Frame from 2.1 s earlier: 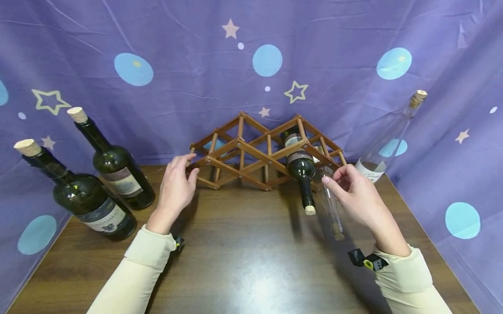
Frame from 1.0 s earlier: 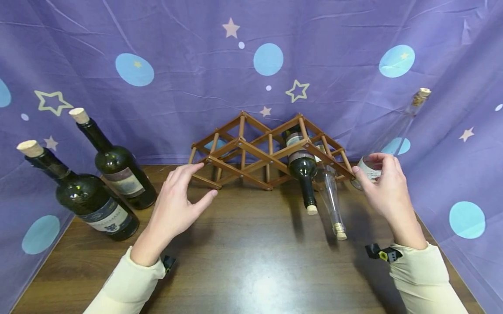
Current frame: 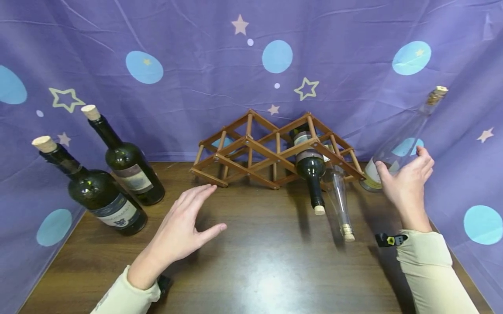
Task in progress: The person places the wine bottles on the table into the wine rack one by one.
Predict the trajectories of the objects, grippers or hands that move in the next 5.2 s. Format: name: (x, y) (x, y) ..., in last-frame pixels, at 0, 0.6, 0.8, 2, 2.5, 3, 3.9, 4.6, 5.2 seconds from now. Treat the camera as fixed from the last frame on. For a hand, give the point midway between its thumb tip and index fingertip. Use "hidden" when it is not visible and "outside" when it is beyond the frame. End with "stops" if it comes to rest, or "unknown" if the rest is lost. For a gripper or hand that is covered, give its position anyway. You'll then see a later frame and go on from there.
clear glass bottle with white and yellow label: (399, 143) (399, 142) (399, 142) (417, 132) (402, 125) (376, 130) (328, 156) (307, 168) (302, 178)
left hand: (215, 206) (224, 216) (224, 217) (222, 209) (220, 197) (220, 187) (219, 176) (231, 174) (254, 183)
right hand: (392, 153) (388, 157) (386, 158) (397, 151) (387, 149) (374, 156) (348, 167) (334, 168) (320, 173)

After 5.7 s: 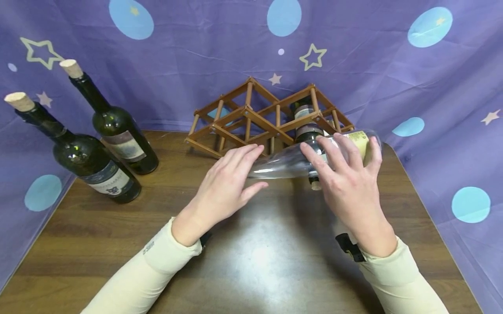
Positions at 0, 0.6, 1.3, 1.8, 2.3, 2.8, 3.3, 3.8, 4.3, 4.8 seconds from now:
clear glass bottle with white and yellow label: (297, 160) (291, 161) (280, 157) (263, 156) (253, 164) (247, 175) (245, 179) (249, 179) (255, 182) (262, 182)
left hand: (260, 166) (258, 169) (243, 170) (229, 173) (219, 183) (215, 195) (215, 198) (222, 201) (232, 207) (244, 205)
right hand: (307, 153) (300, 156) (325, 146) (349, 134) (347, 138) (344, 144) stops

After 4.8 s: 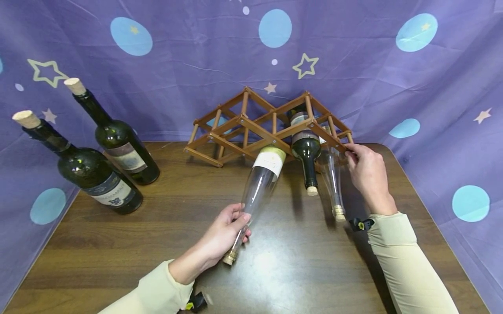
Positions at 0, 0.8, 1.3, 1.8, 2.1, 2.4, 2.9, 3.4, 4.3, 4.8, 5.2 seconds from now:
clear glass bottle with white and yellow label: (259, 188) (266, 182) (270, 178) (271, 173) (271, 170) (272, 167) (272, 163) stops
left hand: (242, 211) (252, 203) (259, 201) (265, 198) (263, 193) (262, 190) (265, 183) (265, 180) (270, 180) (259, 176) (250, 174)

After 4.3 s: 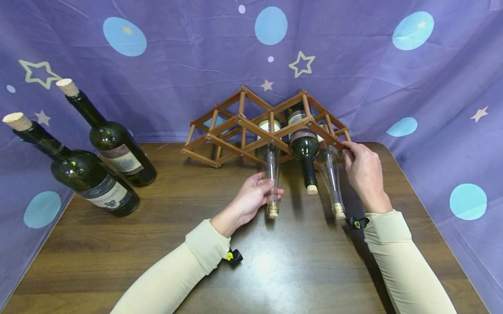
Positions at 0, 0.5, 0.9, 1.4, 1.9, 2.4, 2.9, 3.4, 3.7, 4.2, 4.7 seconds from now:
dark green wine bottle with blue and white label: (80, 171) (80, 171) (80, 171) (80, 171) (80, 171) (80, 171) (80, 171) (80, 171) (80, 171) (80, 171) (91, 174)
left hand: (269, 180) (258, 176) (248, 173) (231, 170) (214, 171) (185, 170) (144, 176) (86, 175) (72, 176) (84, 175) (96, 176)
right hand: (338, 145) (338, 146) (338, 144) (334, 143) (325, 147) (324, 155) (326, 159) (327, 162) unknown

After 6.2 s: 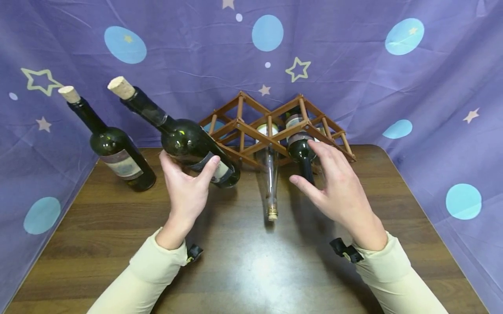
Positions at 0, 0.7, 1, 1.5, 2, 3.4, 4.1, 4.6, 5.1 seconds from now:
dark green wine bottle with blue and white label: (186, 141) (211, 140) (218, 142) (223, 146) (223, 145) (243, 152) (239, 170) (234, 176) (231, 178)
left hand: (194, 148) (221, 144) (228, 147) (235, 152) (239, 152) (188, 155) (206, 168) (200, 177) (198, 181)
right hand: (295, 161) (265, 167) (258, 169) (256, 171) (260, 168) (288, 160) (283, 171) (279, 174) (278, 173)

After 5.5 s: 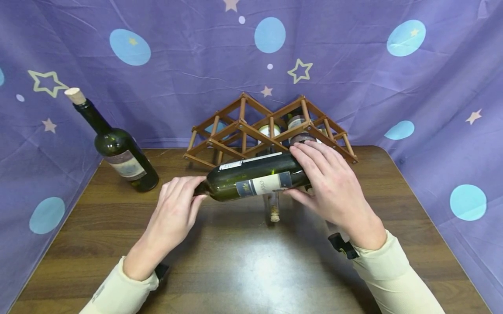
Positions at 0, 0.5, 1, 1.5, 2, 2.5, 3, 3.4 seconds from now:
dark green wine bottle with blue and white label: (230, 181) (222, 184) (205, 191) (188, 200) (179, 207) (178, 207) (182, 204) (188, 202)
left hand: (199, 187) (191, 197) (175, 208) (162, 219) (156, 227) (159, 229) (166, 227) (172, 227)
right hand: (282, 170) (297, 157) (324, 139) (331, 144) (333, 150) stops

